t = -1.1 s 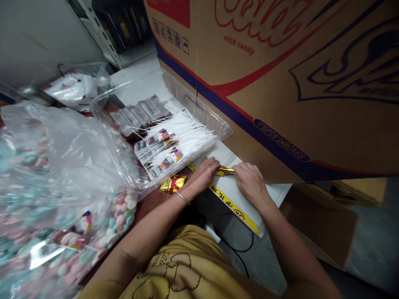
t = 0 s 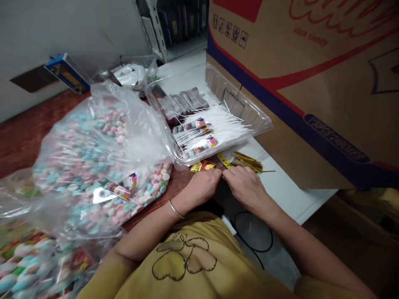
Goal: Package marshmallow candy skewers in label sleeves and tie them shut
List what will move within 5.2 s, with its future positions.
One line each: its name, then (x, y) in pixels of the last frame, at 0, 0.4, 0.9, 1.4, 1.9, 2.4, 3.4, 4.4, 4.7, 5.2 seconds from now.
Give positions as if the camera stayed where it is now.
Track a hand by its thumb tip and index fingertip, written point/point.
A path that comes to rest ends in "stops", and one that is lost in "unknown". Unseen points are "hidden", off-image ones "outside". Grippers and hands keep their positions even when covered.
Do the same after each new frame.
small bunch of gold twist ties: hidden hidden (186, 180) (181, 182) (175, 184) stops
marshmallow skewer in label sleeve: (120, 191) (120, 191) (120, 191) (120, 191) (120, 191) (124, 195) (127, 187) (134, 191) (140, 188) (146, 185)
left hand: (213, 179)/(218, 181) (215, 178)/(216, 181) (185, 186)/(189, 176) (182, 186)/(182, 186) (163, 198)/(169, 186) (107, 209)/(108, 206) (128, 198)/(137, 198) (135, 204)/(141, 208) (134, 203)/(143, 206) (132, 205)/(138, 205)
right hand: (227, 176)/(227, 182) (215, 173)/(214, 177) (183, 185)/(188, 189) (189, 186)/(189, 188) (187, 186)/(187, 182) (131, 198)/(132, 195) (136, 202)/(144, 202) (185, 187)/(185, 186) (182, 186)/(181, 187) (182, 183)/(182, 185)

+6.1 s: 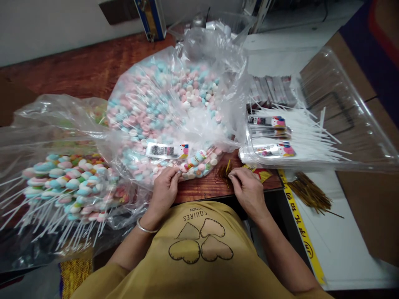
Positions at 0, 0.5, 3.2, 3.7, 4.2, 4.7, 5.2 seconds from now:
marshmallow skewer in label sleeve: (195, 160) (209, 162) (182, 211) (119, 201) hidden hidden hidden
gold twist tie: (228, 167) (200, 165) hidden hidden hidden hidden hidden
left hand: (179, 173)/(184, 176) (193, 171)/(197, 171) (177, 181)/(196, 190) (114, 217)/(133, 205) (108, 296)/(102, 298) (174, 180)/(179, 178) (174, 166)/(178, 166)
right hand: (232, 175)/(230, 178) (200, 173)/(203, 180) (193, 189)/(194, 196) (129, 226)/(132, 232) (138, 215)/(136, 219) (196, 185)/(193, 189) (183, 149)/(185, 152)

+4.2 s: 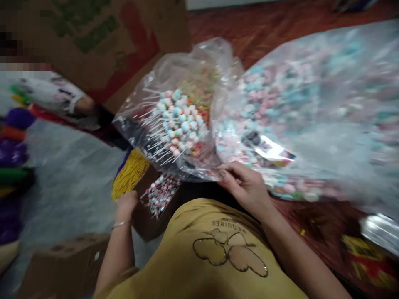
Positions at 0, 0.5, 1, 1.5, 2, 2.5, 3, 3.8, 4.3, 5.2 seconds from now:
printed clear label sleeve: hidden (282, 145) (272, 141) (294, 144) (284, 146) (278, 146) (267, 145) (149, 144) (153, 132) (227, 127)
left hand: (151, 195)/(148, 193) (271, 175)/(276, 177) (270, 162)/(273, 165) (296, 150)/(296, 144) (295, 150)/(273, 155) (275, 143)/(262, 149) (270, 138)/(261, 143) (142, 136)/(151, 150) (145, 127)/(154, 139) (237, 118)/(226, 130)
right hand: (223, 173)/(218, 174) (287, 199)/(278, 198) (287, 153)/(285, 157) (307, 158)/(295, 158) (301, 157)/(296, 182) (299, 168)/(290, 163) (278, 165)/(274, 162) (194, 124)/(189, 121) (206, 116)/(205, 120) (325, 200)/(314, 188)

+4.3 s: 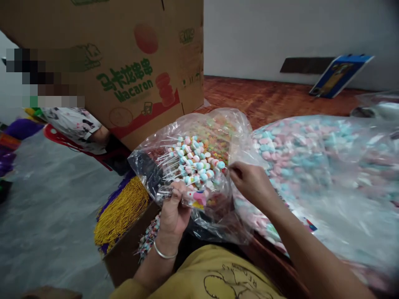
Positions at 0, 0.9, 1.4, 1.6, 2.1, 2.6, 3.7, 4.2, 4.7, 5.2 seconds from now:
printed clear label sleeve: (184, 195) (261, 199) (287, 215) (298, 221) (314, 222) (330, 229) (335, 221) (313, 207) (332, 222) (346, 228)
pastel marshmallow skewer: hidden (306, 227) (322, 256) (320, 263) (314, 251) (320, 250) (325, 247) (304, 233) (315, 236) (331, 232)
left hand: (177, 190)/(179, 197) (272, 193)/(254, 195) (305, 217)/(281, 212) (314, 223)/(289, 217) (327, 209)/(309, 216) (338, 219)/(331, 226) (352, 225)/(336, 231) (332, 202)/(317, 200) (359, 222)/(330, 209) (367, 234)/(342, 229)
right hand: (227, 170)/(225, 173) outside/(371, 288) outside outside outside/(333, 298) (343, 290)/(322, 294) (340, 276)/(321, 281) (326, 283)/(306, 271) (335, 277)/(327, 265) (350, 280)/(325, 279)

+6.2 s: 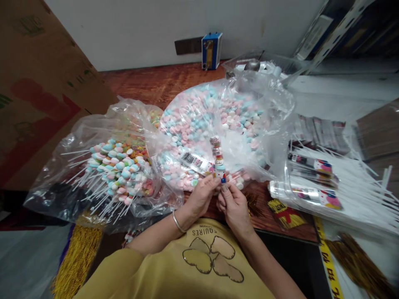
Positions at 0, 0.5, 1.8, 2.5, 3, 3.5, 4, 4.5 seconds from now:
printed clear label sleeve: (218, 157) (210, 158) (207, 163) (207, 171) (210, 176) (232, 186) (221, 176) (220, 176)
pastel marshmallow skewer: (218, 160) (212, 161) (208, 165) (207, 173) (209, 177) (232, 186) (221, 176) (220, 176)
left hand: (219, 177)/(225, 183) (222, 177)/(219, 178) (221, 182)/(216, 178) (212, 184)/(207, 183) (209, 187)/(208, 188) (206, 187)/(215, 188) (202, 181)/(208, 182) (203, 182)/(208, 183)
right hand: (222, 186)/(220, 193) (221, 185)/(221, 181) (219, 187)/(217, 189) (250, 215)/(246, 215) (240, 205)/(239, 211) (244, 200)/(240, 204) (238, 207)/(238, 212) (241, 205)/(240, 211)

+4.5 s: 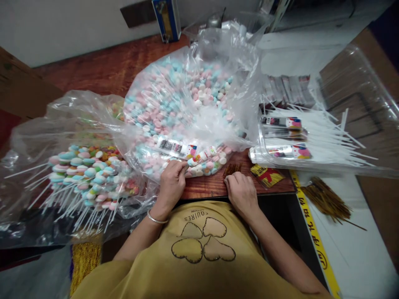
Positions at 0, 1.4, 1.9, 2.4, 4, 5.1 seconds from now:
printed clear label sleeve: (201, 157) (204, 146) (205, 146) (204, 145) outside hidden
pastel marshmallow skewer: (201, 157) (204, 147) (205, 147) (203, 147) outside hidden
left hand: (185, 167)/(190, 167) (203, 162)/(202, 165) (200, 163)/(204, 172) (202, 164)/(207, 169) (102, 267)/(90, 282) (178, 149)/(184, 150)
right hand: (227, 179)/(227, 185) (206, 164)/(204, 166) (204, 167)/(200, 167) (204, 164)/(203, 172) (182, 162)/(180, 163) (189, 156)/(190, 157)

